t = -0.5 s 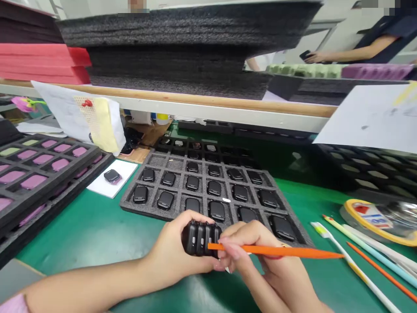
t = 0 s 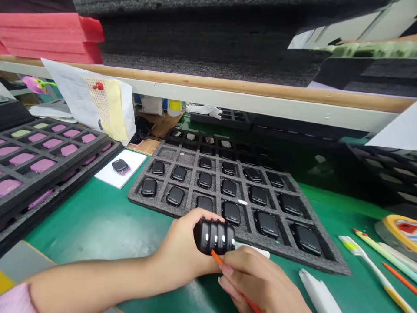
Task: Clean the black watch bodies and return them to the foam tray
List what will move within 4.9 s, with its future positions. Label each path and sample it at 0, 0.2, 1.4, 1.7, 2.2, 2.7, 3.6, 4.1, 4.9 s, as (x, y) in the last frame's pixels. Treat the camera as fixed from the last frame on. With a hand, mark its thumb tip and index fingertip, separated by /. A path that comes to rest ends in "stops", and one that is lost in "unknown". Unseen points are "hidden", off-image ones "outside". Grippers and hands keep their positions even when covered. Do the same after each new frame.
stack of black watch bodies: (216, 237) (215, 236) (216, 233) (214, 229) stops
orange pointed stick: (240, 285) (236, 283) (314, 240) (317, 274) (317, 270) (316, 270) (306, 277) (306, 290) (288, 290)
left hand: (234, 271)/(222, 224) (228, 262)/(222, 222) (241, 266)/(222, 220) (237, 258)/(221, 215) (239, 254)/(220, 215) (240, 254)/(221, 215) (240, 255)/(222, 216) (239, 255)/(220, 215) (237, 251)/(219, 215)
right hand: (226, 269)/(218, 270) (226, 268)/(213, 266) (269, 232)/(259, 246) (249, 249)/(246, 256) (247, 246)/(246, 255) (246, 243)/(248, 255) (243, 245)/(245, 258) (242, 247)/(243, 261) (242, 249)/(241, 262)

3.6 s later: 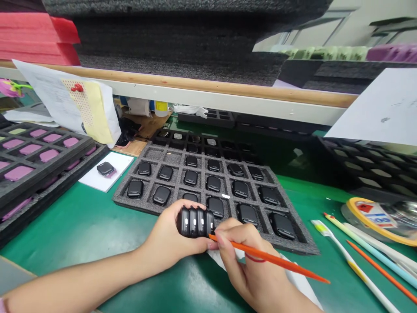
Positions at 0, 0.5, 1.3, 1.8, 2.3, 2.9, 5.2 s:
stack of black watch bodies: (196, 223) (196, 223) (196, 223) (195, 221) (194, 223) (194, 224) (208, 261)
orange pointed stick: (269, 258) (269, 270) (255, 272) (259, 273) (271, 286) (378, 271) (353, 295)
left hand: (219, 246)/(204, 211) (218, 247)/(202, 210) (217, 243)/(202, 211) (218, 243)/(201, 210) (218, 245)/(202, 211) (216, 249)/(200, 213) (232, 309)/(210, 247)
right hand: (219, 236)/(220, 248) (219, 239)/(219, 251) (219, 240)/(217, 252) (220, 240)/(217, 251) (220, 242)/(219, 256) (280, 226)/(279, 242) unknown

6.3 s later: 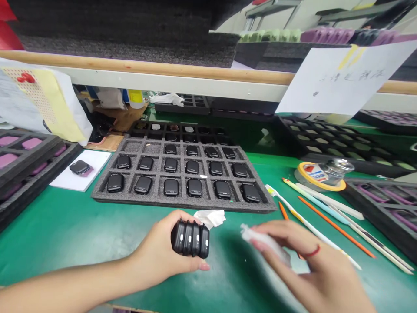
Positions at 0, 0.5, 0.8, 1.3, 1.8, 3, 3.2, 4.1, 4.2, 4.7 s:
stack of black watch bodies: (191, 239) (189, 235) (190, 238) (189, 235) (188, 235) (174, 217) (177, 222) (182, 227) stops
folded white wipe: (266, 243) (214, 252) (209, 253) (200, 247) (198, 228) (280, 234) stops
crumpled white cloth: (210, 218) (210, 218) (210, 218) (210, 218) (210, 218) (187, 223) (188, 214) (185, 223) (183, 231) (203, 207)
left hand: (211, 271)/(196, 228) (208, 259)/(196, 225) (208, 259)/(196, 226) (208, 258)/(195, 225) (208, 258)/(193, 225) (195, 238)/(181, 205) (197, 242)/(184, 209) (199, 244)/(188, 214) (198, 245)/(189, 213) (206, 254)/(189, 214)
right hand: (259, 240)/(255, 235) (213, 245)/(204, 247) (210, 246)/(201, 249) (208, 239)/(201, 246) (204, 225)/(198, 232) (193, 219)/(186, 225) (196, 214)/(190, 219) (195, 216)/(191, 221) (194, 222)/(190, 230) (209, 202)/(207, 210)

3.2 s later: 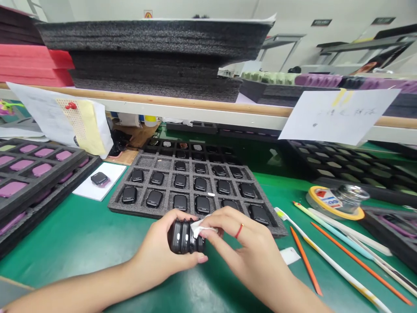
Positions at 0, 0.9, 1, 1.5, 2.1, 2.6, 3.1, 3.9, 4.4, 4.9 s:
stack of black watch bodies: (187, 237) (192, 243) (190, 243) (192, 243) (200, 250) (204, 257) (203, 259) (212, 257) (214, 260) (213, 263)
crumpled white cloth: (199, 229) (196, 237) (194, 245) (212, 225) (227, 220) stops
left hand: (206, 259)/(194, 224) (208, 262)/(197, 230) (207, 263)/(198, 229) (215, 272)/(199, 230) (222, 268)/(212, 236) (206, 237)/(208, 231) (229, 298)/(217, 245) outside/(221, 248) outside/(219, 244) (228, 301)/(228, 249)
right hand: (206, 230)/(201, 234) (205, 232)/(201, 236) (204, 238)/(200, 245) (218, 220)/(216, 228) (189, 256)/(197, 204) (183, 269)/(204, 203) (189, 267)/(208, 202) (189, 273)/(214, 197) (192, 276)/(214, 203) (195, 278)/(216, 206)

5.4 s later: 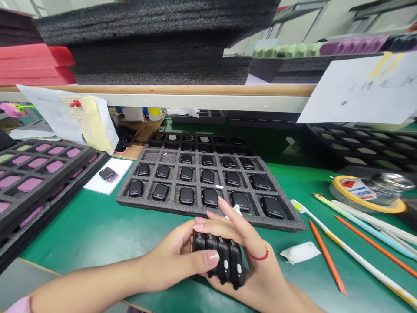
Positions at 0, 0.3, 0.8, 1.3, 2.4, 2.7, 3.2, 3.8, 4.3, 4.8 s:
stack of black watch bodies: (218, 258) (218, 258) (204, 252) (207, 261) (199, 244) (194, 238) (196, 243) (203, 238) (202, 238) (194, 243)
left hand: (222, 254)/(226, 238) (229, 270)/(227, 237) (234, 292)/(217, 233) (226, 281)/(224, 243) (217, 258)/(211, 222) (213, 254)/(206, 216) (217, 261)/(209, 223) (212, 261)/(205, 203) (227, 267)/(232, 234) (222, 270)/(215, 227)
right hand: (202, 263)/(221, 201) (203, 261)/(219, 200) (211, 307)/(227, 200) (230, 218)/(204, 201) (206, 209)/(185, 200) (212, 191)/(183, 194) (212, 202)/(186, 197) (184, 252)/(198, 179) (186, 249)/(198, 183) (245, 200)/(227, 169)

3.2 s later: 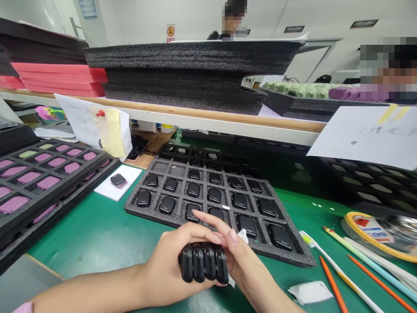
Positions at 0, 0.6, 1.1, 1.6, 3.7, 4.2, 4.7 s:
stack of black watch bodies: (204, 263) (212, 259) (211, 259) (203, 263) (197, 254) (186, 247) (178, 225)
single black watch body: hidden hidden hidden hidden (214, 259) (212, 254) (223, 217)
left hand: (224, 286)/(220, 244) (219, 285)/(217, 224) (237, 294)/(242, 259) (229, 296)/(225, 250) (195, 242)/(219, 244) (195, 224)/(220, 247) (187, 208)/(190, 212)
right hand: (223, 224)/(194, 213) (190, 271)/(210, 197) (193, 268)/(212, 203) (258, 228)/(240, 193) unknown

